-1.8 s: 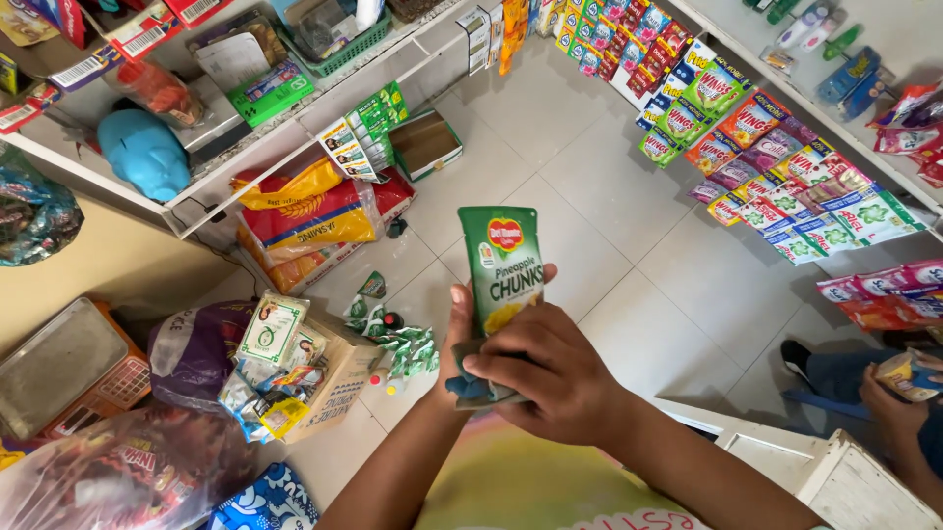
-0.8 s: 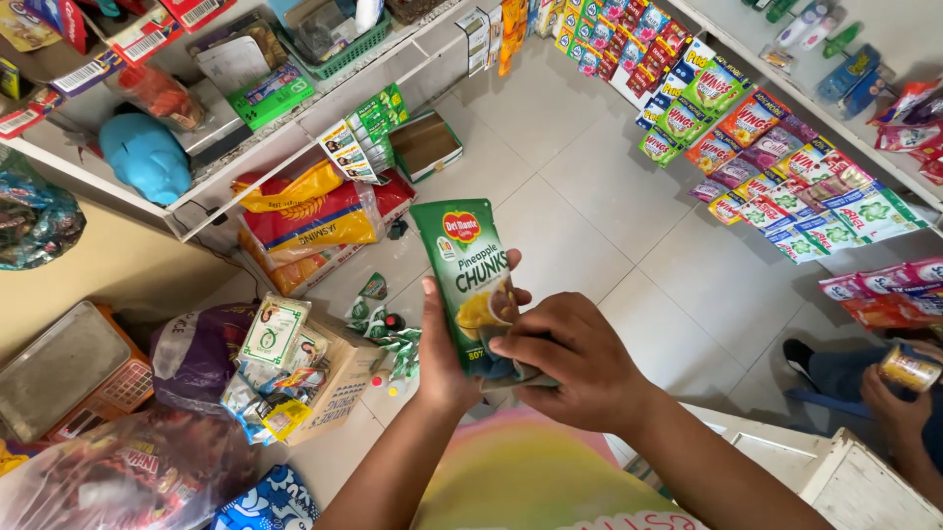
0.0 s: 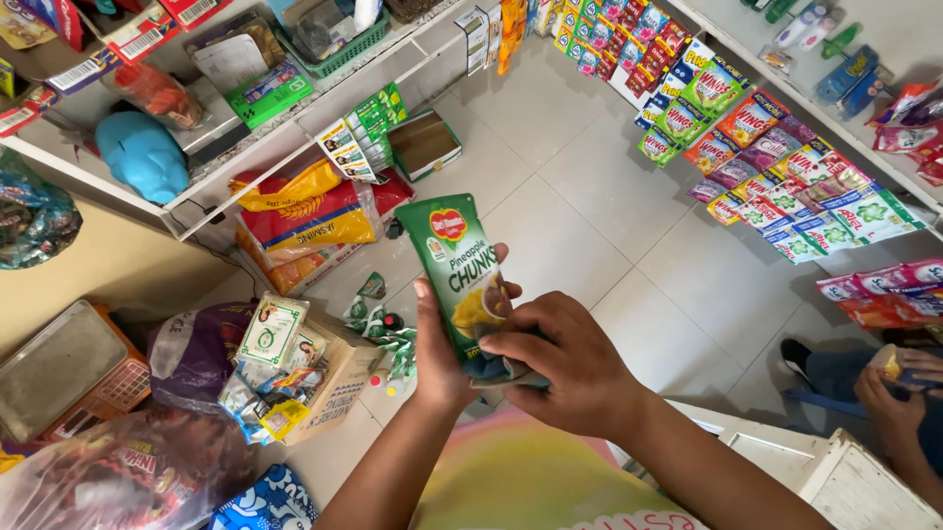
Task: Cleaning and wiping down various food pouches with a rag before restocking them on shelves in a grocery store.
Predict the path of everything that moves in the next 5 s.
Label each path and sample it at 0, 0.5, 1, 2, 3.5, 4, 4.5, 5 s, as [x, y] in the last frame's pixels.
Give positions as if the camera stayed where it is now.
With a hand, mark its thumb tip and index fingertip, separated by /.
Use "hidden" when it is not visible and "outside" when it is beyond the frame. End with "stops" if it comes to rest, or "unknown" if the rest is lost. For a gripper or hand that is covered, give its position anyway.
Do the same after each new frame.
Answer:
green Del Monte pineapple chunks pouch: [463, 284] [487, 288] [507, 298] [502, 291] [557, 305] [537, 297] [577, 326] [577, 328]
dark blue-grey rag: [504, 367] [503, 369] [510, 346] [501, 367] [574, 339] [563, 376] [589, 266] [585, 281]
left hand: [411, 283]/[482, 247] [427, 288]/[523, 264] [455, 291]/[529, 266] [448, 284]/[519, 258] [494, 311]/[576, 281] [469, 306]/[566, 276] [532, 323]/[584, 283] [534, 322]/[581, 286]
right hand: [510, 382]/[488, 347] [514, 389]/[496, 355] [517, 359]/[507, 321] [509, 379]/[495, 345] [589, 350]/[564, 313] [579, 379]/[551, 357] [586, 277]/[579, 233] [601, 285]/[578, 258]

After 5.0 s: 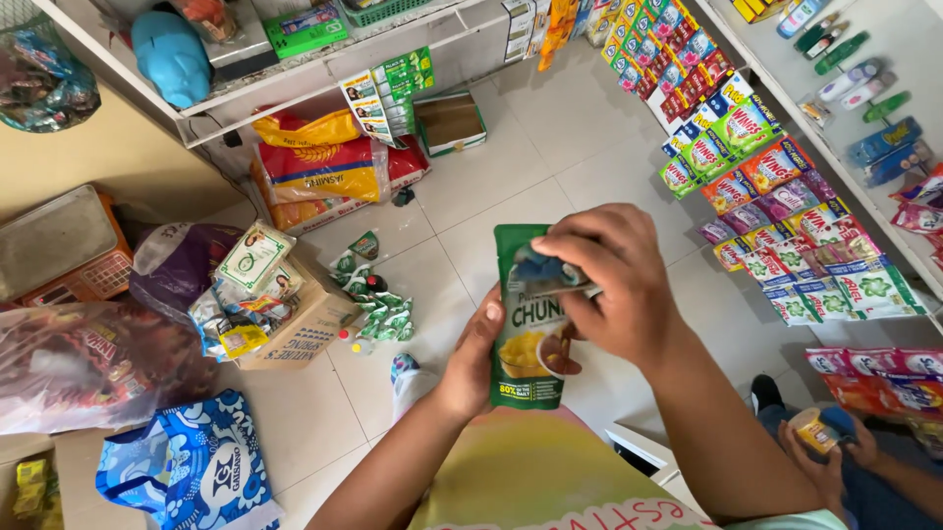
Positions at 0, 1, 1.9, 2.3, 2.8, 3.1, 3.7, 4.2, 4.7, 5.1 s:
green Del Monte pineapple chunks pouch: [532, 317] [532, 307] [526, 309] [508, 291] [504, 287] [524, 299] [528, 296] [516, 289] [487, 274] [510, 286]
dark blue-grey rag: [548, 271] [563, 265] [529, 302] [527, 348] [507, 373] [532, 336] [532, 340] [521, 372] [538, 357] [562, 282]
left hand: [489, 299]/[549, 279] [483, 298]/[545, 267] [479, 297]/[539, 278] [455, 280]/[528, 267] [454, 275]/[535, 271] [466, 277]/[537, 266] [473, 273]/[545, 275] [454, 272]/[540, 274] [430, 263]/[517, 244] [449, 268]/[529, 261]
right hand: [564, 280]/[544, 245] [575, 273]/[560, 241] [550, 319]/[526, 280] [552, 355]/[520, 327] [530, 390]/[501, 356] [548, 355]/[518, 327] [556, 339]/[519, 322] [560, 368]/[512, 352] [554, 362]/[530, 329] [574, 295]/[559, 258]

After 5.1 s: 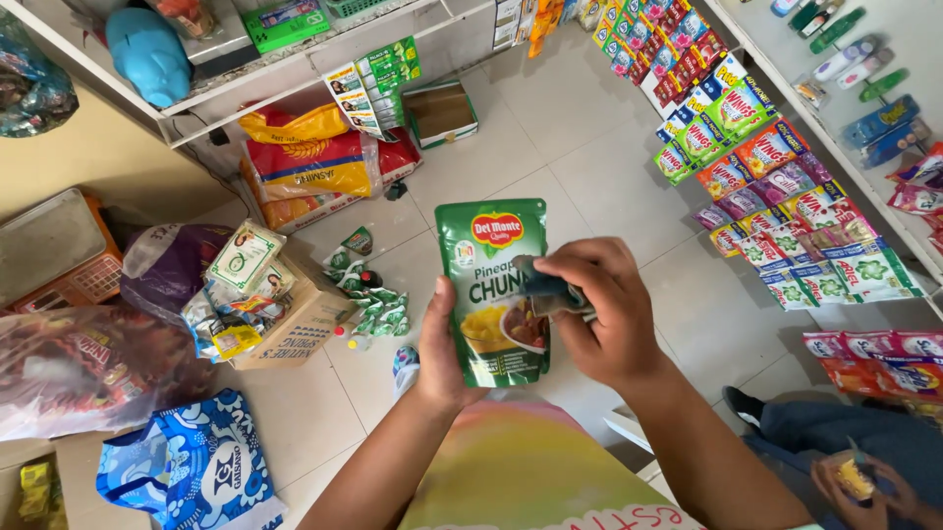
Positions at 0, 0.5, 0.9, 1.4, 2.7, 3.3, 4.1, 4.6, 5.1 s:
green Del Monte pineapple chunks pouch: [497, 293] [479, 275] [487, 268] [482, 271] [520, 310] [495, 287] [479, 270] [482, 272] [499, 284]
dark blue-grey rag: [548, 289] [584, 317] [579, 330] [569, 347] [590, 262] [572, 321] [565, 340] [564, 345] [562, 321]
left hand: [435, 277]/[516, 266] [460, 279]/[494, 253] [482, 286]/[493, 250] [470, 285]/[482, 252] [507, 318]/[511, 279] [483, 296]/[488, 263] [471, 281]/[473, 250] [472, 280]/[478, 249] [484, 284]/[497, 250]
right hand: [561, 301]/[543, 265] [571, 333]/[568, 287] [555, 330]/[554, 317] [552, 323]/[544, 326] [575, 259]/[577, 234] [562, 316]/[556, 290] [555, 341]/[545, 314] [551, 341]/[548, 317] [550, 326]/[550, 300]

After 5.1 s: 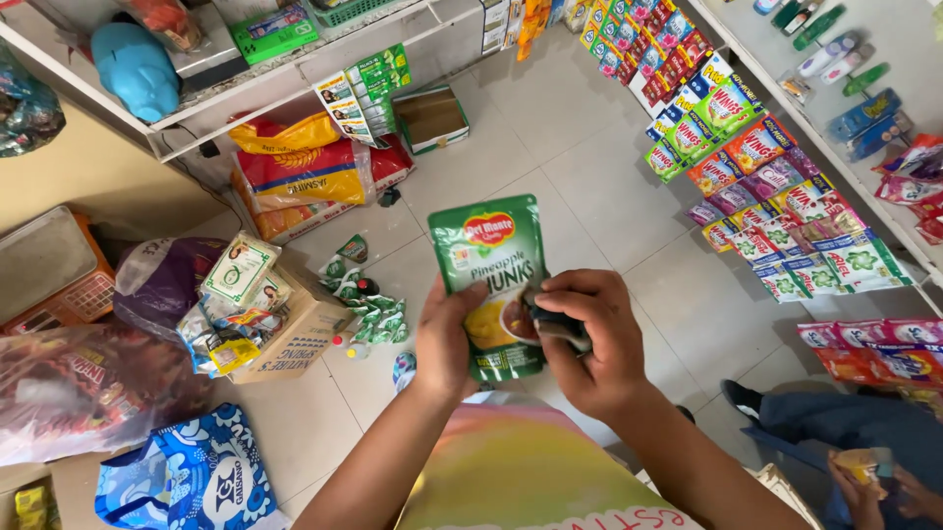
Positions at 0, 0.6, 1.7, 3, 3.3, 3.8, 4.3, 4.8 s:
green Del Monte pineapple chunks pouch: [494, 289] [500, 296] [513, 311] [515, 317] [534, 328] [514, 315] [504, 304] [522, 324]
dark blue-grey rag: [557, 324] [555, 326] [531, 346] [511, 313] [543, 271] [522, 311] [516, 327] [516, 287]
left hand: [479, 289]/[490, 254] [472, 278]/[504, 262] [497, 319]/[510, 269] [490, 335]/[509, 271] [509, 336]/[529, 287] [480, 319]/[509, 273] [488, 330]/[493, 255] [513, 348]/[518, 280]
right hand: [546, 329]/[545, 303] [564, 342]/[548, 283] [569, 353]/[527, 317] [538, 330]/[503, 289] [568, 290]/[536, 243] [545, 323]/[513, 284] [543, 342]/[507, 302] [538, 296]/[504, 260]

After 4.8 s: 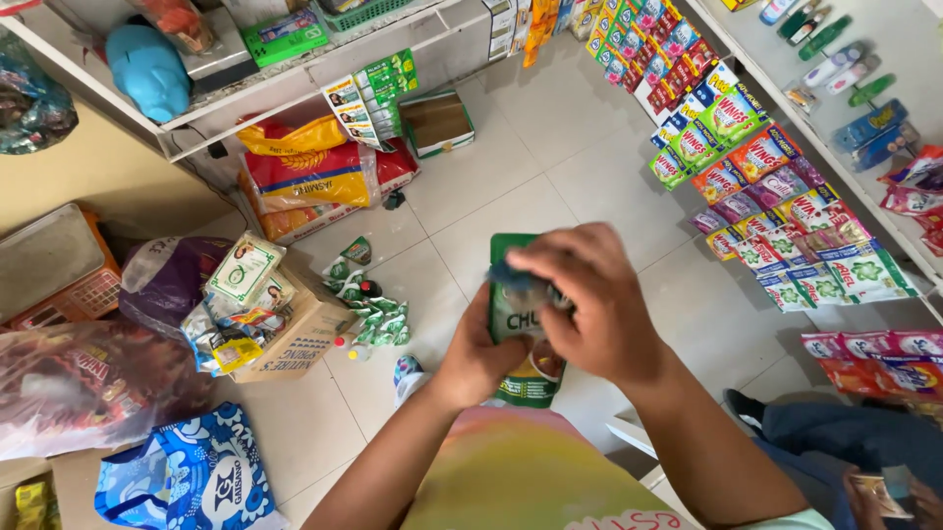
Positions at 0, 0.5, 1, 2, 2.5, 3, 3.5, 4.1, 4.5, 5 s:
green Del Monte pineapple chunks pouch: [529, 321] [533, 322] [528, 327] [463, 311] [500, 341] [497, 334] [487, 327] [471, 315] [489, 333] [489, 333]
dark blue-grey rag: [526, 283] [526, 277] [518, 320] [486, 358] [510, 307] [518, 285] [492, 326] [476, 363] [489, 300] [493, 289]
left hand: [520, 345]/[525, 277] [530, 350]/[535, 283] [519, 359]/[526, 292] [452, 341]/[462, 277] [479, 366]/[495, 298] [479, 357]/[498, 289] [470, 353]/[485, 286] [421, 283]/[473, 275] [450, 292]/[494, 293] [445, 287]/[493, 284]
right hand: [547, 292]/[515, 256] [545, 288]/[519, 252] [543, 323]/[511, 289] [499, 379]/[473, 338] [517, 319]/[499, 279] [526, 304]/[499, 265] [516, 336]/[485, 296] [490, 379]/[469, 335] [506, 322]/[483, 276] [507, 303]/[481, 260]

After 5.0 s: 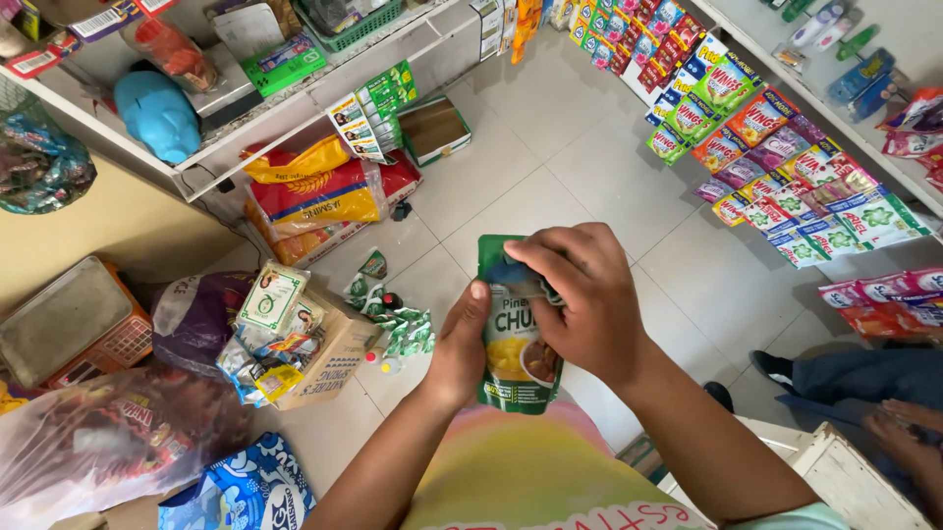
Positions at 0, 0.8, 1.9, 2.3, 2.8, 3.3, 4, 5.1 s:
green Del Monte pineapple chunks pouch: [522, 324] [517, 318] [519, 320] [475, 284] [504, 304] [510, 312] [456, 263] [465, 278]
dark blue-grey rag: [525, 278] [516, 281] [519, 285] [492, 354] [506, 311] [509, 276] [572, 264] [541, 344]
left hand: [473, 284]/[519, 276] [463, 279]/[521, 283] [471, 286]/[517, 281] [423, 258]/[474, 250] [455, 278]/[505, 272] [457, 281]/[503, 272] [396, 249]/[459, 228] [424, 273]/[498, 251]
right hand: [539, 291]/[512, 251] [527, 295]/[506, 257] [529, 299]/[506, 263] [508, 368]/[477, 335] [524, 317]/[495, 284] [525, 298]/[497, 264] [560, 279]/[569, 242] [538, 369]/[541, 308]

